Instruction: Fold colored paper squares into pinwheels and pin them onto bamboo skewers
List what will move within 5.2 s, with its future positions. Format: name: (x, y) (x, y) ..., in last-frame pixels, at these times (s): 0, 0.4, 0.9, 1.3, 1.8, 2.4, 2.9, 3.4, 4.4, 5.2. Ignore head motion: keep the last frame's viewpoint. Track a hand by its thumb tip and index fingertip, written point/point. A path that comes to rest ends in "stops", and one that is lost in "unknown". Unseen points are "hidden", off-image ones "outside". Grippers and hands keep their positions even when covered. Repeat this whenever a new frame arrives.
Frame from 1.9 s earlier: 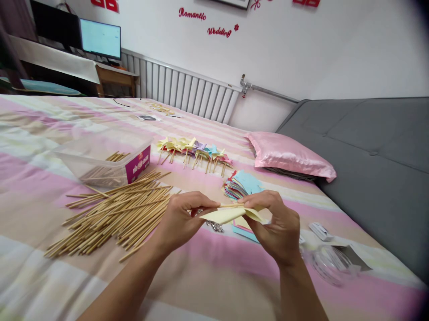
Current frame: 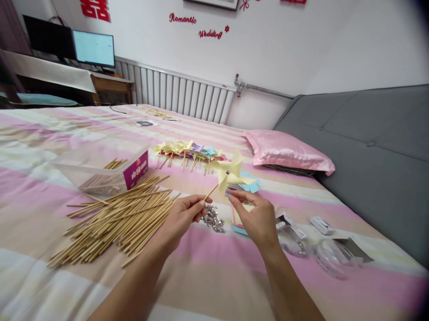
yellow paper pinwheel on a skewer: (228, 174) (229, 175) (225, 172) (229, 175) (233, 178) (238, 183) (244, 187) (248, 188) (193, 157) (173, 147)
left hand: (208, 201)/(213, 202) (208, 202)/(212, 204) (206, 199)/(210, 200) (209, 201)/(213, 203) (209, 203)/(214, 205) (214, 206)/(219, 209) (219, 212)/(224, 212) (217, 212)/(223, 213) (184, 190)/(186, 192) (173, 158)/(168, 158)
right hand: (232, 196)/(230, 193) (251, 186)/(254, 173) (240, 190)/(232, 190) (251, 186)/(247, 177) (253, 187)/(247, 181) (246, 186)/(244, 178) (247, 186)/(245, 183) (249, 187)/(249, 185) (232, 193)/(234, 190) (229, 198)/(232, 194)

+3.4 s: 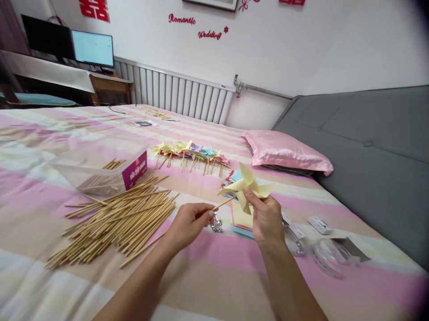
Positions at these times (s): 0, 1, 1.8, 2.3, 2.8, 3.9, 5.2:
yellow paper pinwheel on a skewer: (246, 188) (191, 157) (171, 148) (168, 150) (169, 149) hidden hidden
left hand: (216, 212)/(221, 214) (183, 191)/(185, 192) (172, 159)/(167, 158) (172, 162)/(169, 162) (181, 158)/(178, 158) outside/(123, 286) (99, 320)/(104, 271)
right hand: (247, 188)/(247, 185) (230, 193)/(232, 190) (228, 198)/(230, 194) (224, 201)/(226, 197) (221, 209)/(222, 202) (208, 268)/(216, 240) (210, 253)/(218, 228)

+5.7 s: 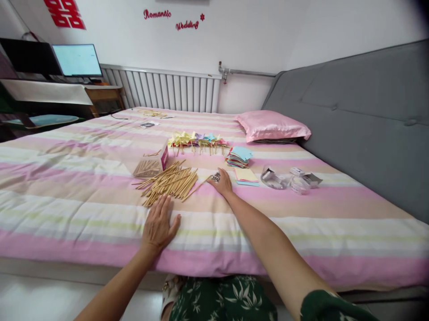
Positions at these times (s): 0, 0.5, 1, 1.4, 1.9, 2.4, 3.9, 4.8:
right hand: (209, 179)/(218, 169) (211, 179)/(212, 176) (214, 184)/(215, 174) (211, 183)/(211, 175) (213, 181)/(215, 180) (215, 182)/(215, 179) (215, 180)/(216, 183) (216, 181)/(217, 183)

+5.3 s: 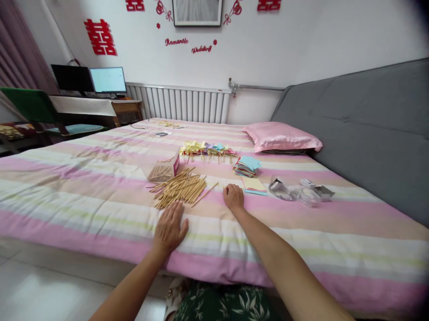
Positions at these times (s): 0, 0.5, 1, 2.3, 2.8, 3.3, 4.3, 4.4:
yellow paper square: (253, 184) (253, 184) (253, 184) (253, 181) (257, 188) (252, 201) (256, 196) (253, 196)
right hand: (225, 189)/(226, 191) (226, 186)/(227, 187) (254, 189)/(253, 182) (255, 183)/(258, 182) (263, 193)/(263, 191) (259, 209)/(256, 204) (260, 203)/(254, 199) (259, 202)/(253, 198)

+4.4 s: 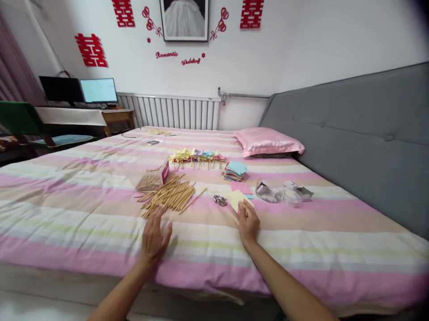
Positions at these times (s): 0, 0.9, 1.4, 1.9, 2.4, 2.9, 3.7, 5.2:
yellow paper square: (237, 200) (208, 224) (206, 219) (205, 214) (195, 214) (198, 219) (199, 224) (205, 230)
left hand: (172, 221)/(170, 205) (207, 219)/(208, 217) (205, 213)/(205, 214) (207, 216)/(208, 218) (197, 216)/(198, 215) (199, 217)/(201, 219) (203, 220)/(204, 224) (208, 224)/(208, 231)
right hand: (243, 206)/(238, 202) (213, 231)/(210, 225) (221, 206)/(219, 205) (216, 209)/(219, 208) (218, 206)/(216, 197) (208, 224)/(208, 227) (207, 222)/(211, 226) (208, 223)/(211, 217)

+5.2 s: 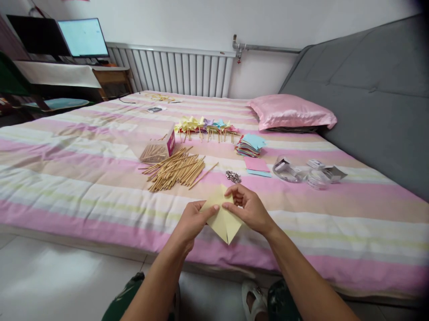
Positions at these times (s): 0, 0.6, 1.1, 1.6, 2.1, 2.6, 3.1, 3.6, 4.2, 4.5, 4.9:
yellow paper square: (223, 214) (221, 211) (207, 201) (214, 203) (217, 204) (218, 205) (217, 203) (221, 204) (221, 210) (214, 206) (201, 199)
left hand: (224, 206)/(223, 213) (223, 208)/(220, 209) (207, 197)/(206, 194) (216, 201)/(215, 202) (222, 202)/(219, 205) (225, 205)/(219, 206) (221, 201)/(218, 197) (223, 202)/(222, 201) (225, 208)/(221, 207) (215, 203)/(212, 200) (201, 196)/(198, 194)
right hand: (223, 204)/(226, 197) (225, 204)/(226, 187) (226, 207)/(220, 199) (223, 205)/(224, 210) (223, 201)/(226, 206) (222, 200)/(227, 208) (222, 200)/(234, 182) (223, 199)/(231, 180) (222, 206)/(225, 185) (226, 199)/(230, 182) (217, 215)/(208, 207)

